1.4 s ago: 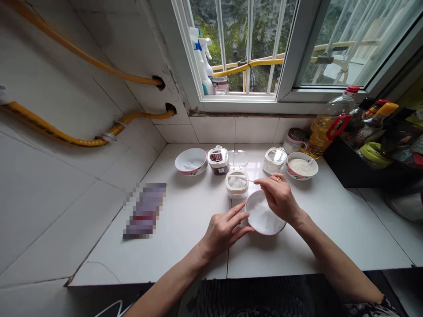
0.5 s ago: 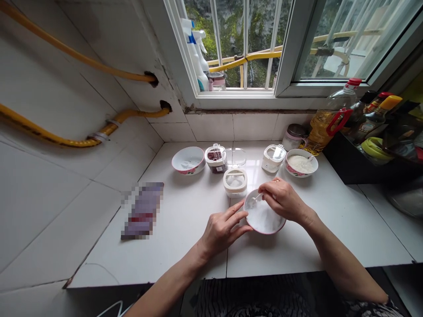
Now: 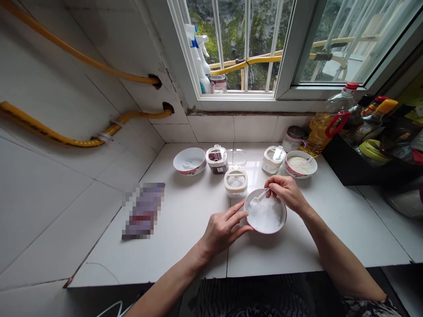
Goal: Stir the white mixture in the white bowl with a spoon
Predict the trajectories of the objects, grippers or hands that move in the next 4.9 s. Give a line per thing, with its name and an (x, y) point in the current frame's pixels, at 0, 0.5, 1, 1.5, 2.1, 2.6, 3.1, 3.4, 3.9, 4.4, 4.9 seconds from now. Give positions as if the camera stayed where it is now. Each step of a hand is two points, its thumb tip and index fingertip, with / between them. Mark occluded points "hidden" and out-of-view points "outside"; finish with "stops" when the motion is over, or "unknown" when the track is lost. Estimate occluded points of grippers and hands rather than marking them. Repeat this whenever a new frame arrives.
small white plastic spoon: (260, 196) (259, 188) (244, 180) (257, 201) (260, 200) (257, 208) (261, 197) (251, 178) (259, 188) (257, 212) (262, 201)
right hand: (270, 186)/(266, 190) (271, 178)/(268, 181) (259, 184)/(250, 186) (265, 192)/(259, 197) (268, 188)/(264, 194) (264, 198)/(259, 204) (269, 184)/(267, 189) (266, 175)/(260, 176) (271, 179)/(266, 182) (263, 202)/(258, 210) (271, 190)/(268, 194)

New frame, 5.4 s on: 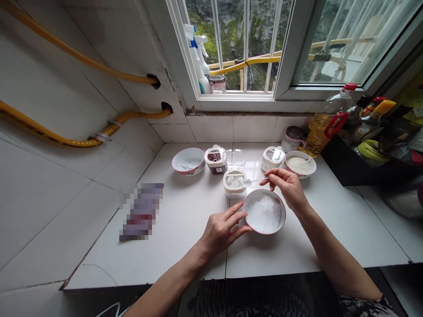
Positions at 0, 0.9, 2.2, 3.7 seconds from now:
small white plastic spoon: (255, 181) (256, 201) (261, 191) (256, 212)
right hand: (267, 174)/(265, 177) (265, 195)/(259, 199) (270, 180)/(269, 184) (263, 201)/(260, 208)

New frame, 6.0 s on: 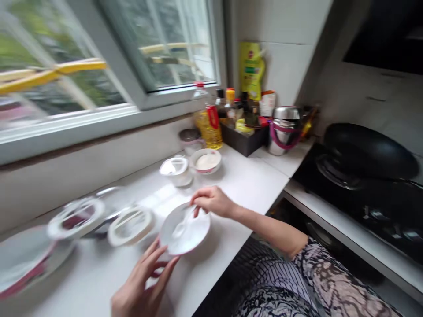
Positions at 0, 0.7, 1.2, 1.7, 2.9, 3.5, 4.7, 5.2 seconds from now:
small white plastic spoon: (184, 221) (161, 209) (135, 214) (176, 222) (183, 220) (186, 216) (123, 216) (171, 226)
right hand: (192, 205)/(188, 208) (170, 190)/(170, 194) (155, 204)/(145, 209) (189, 211)/(181, 215) (190, 203)/(192, 206) (192, 202)/(193, 206) (141, 205)/(138, 209) (179, 210)/(174, 218)

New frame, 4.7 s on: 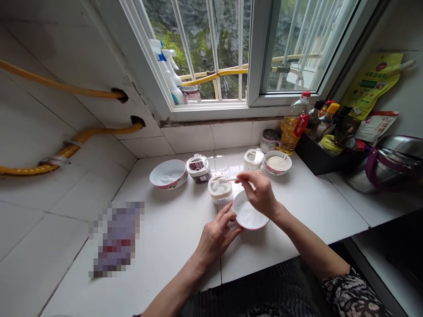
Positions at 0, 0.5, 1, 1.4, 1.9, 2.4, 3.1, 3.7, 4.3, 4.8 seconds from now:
small white plastic spoon: (229, 180) (249, 205) (250, 206) (252, 199) (250, 200) (247, 207) (245, 210) (251, 198) (227, 183) (243, 184)
right hand: (241, 179)/(237, 180) (258, 196)/(253, 200) (259, 198)/(255, 203) (259, 188)/(258, 191) (256, 189)/(254, 193) (253, 196)/(249, 202) (251, 199)/(248, 205) (259, 186)/(257, 188) (238, 180)/(235, 184) (253, 175)/(252, 176)

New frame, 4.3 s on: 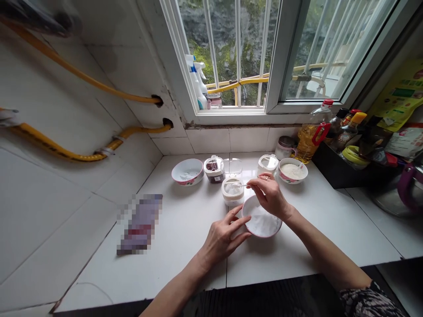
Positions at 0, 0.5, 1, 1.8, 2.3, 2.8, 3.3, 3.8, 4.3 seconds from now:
small white plastic spoon: (241, 186) (256, 188) (250, 208) (260, 222) (255, 208) (254, 214) (259, 206) (256, 218) (258, 205)
left hand: (249, 231)/(250, 218) (246, 236)/(253, 225) (247, 231)/(245, 207) (250, 233)/(245, 206) (248, 232)/(244, 219) stops
right hand: (252, 184)/(248, 187) (266, 180)/(265, 181) (259, 199)/(253, 203) (264, 218)/(261, 228) (261, 200)/(257, 206) (259, 205)/(255, 212) (265, 195)/(262, 200) (260, 209)/(257, 215) (265, 194)/(263, 197)

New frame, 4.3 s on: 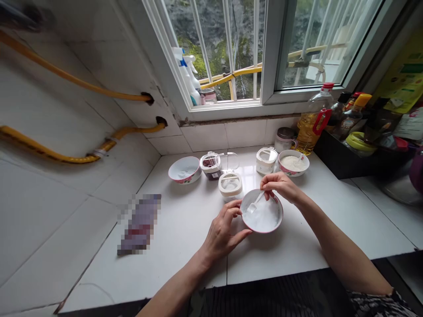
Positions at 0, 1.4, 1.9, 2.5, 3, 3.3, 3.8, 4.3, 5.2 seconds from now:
small white plastic spoon: (258, 200) (257, 199) (253, 204) (258, 195) (241, 185) (258, 191) (258, 204) (257, 202) (259, 200)
right hand: (265, 188)/(263, 191) (265, 190)/(262, 195) (262, 194)/(258, 198) (268, 183)/(266, 185) (253, 185)/(249, 189) (268, 184)/(264, 187) (264, 196)/(259, 202) (265, 192)/(262, 196) (267, 188)/(264, 191)

